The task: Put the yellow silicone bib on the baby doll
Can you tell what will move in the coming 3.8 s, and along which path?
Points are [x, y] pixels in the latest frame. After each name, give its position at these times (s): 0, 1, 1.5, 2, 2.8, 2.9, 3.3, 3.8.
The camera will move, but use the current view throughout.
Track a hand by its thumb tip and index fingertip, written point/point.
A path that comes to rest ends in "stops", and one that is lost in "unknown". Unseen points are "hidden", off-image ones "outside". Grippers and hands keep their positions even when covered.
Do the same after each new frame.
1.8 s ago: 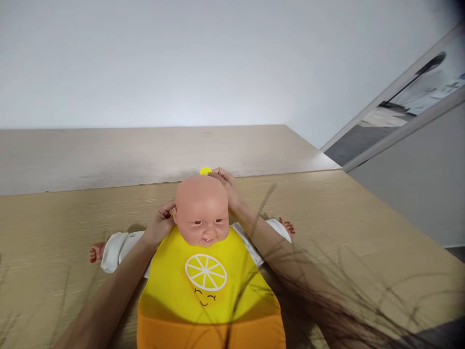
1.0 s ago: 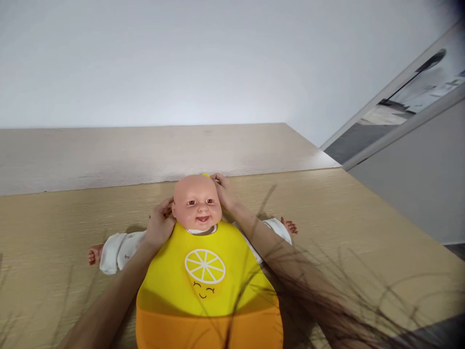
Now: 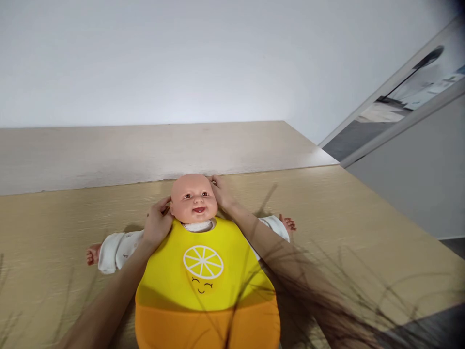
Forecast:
yellow silicone bib: [204, 280] [204, 280] [204, 279] [203, 278] [205, 282] [205, 282] [203, 281] [250, 213]
left hand: [174, 211]/[180, 200] [174, 211]/[180, 204] [174, 204]/[179, 202] [159, 190]/[154, 185] [185, 210]/[177, 189] [185, 210]/[177, 187] [157, 192]/[159, 182] [161, 195]/[161, 190]

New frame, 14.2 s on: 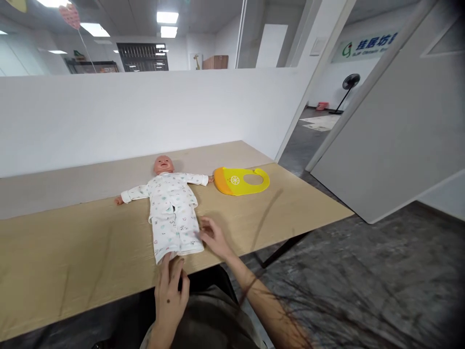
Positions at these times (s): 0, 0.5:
left hand: [179, 274]/[184, 261] [185, 271]/[188, 252]
right hand: [199, 233]/[199, 221] [201, 246]/[200, 245]

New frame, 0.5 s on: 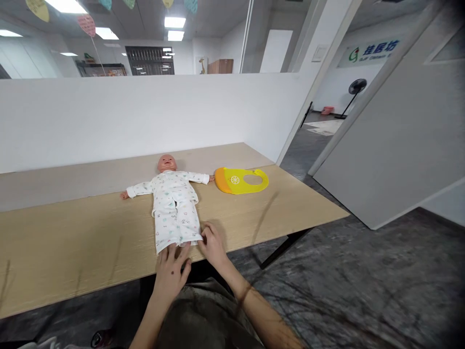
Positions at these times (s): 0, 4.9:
right hand: [201, 238]/[199, 238] [205, 194]/[204, 195]

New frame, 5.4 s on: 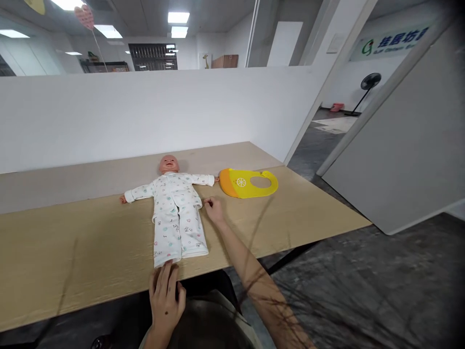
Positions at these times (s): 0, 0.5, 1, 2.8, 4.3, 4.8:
yellow silicone bib: [245, 183] [245, 183] [245, 183] hidden [177, 168] [172, 171]

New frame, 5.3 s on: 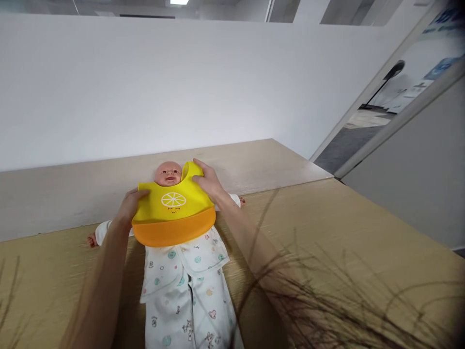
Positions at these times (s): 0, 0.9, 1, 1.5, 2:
right hand: [192, 178]/[191, 161] [192, 177]/[190, 163] [191, 178]/[193, 164] [184, 182]/[190, 173] [186, 178]/[196, 170]

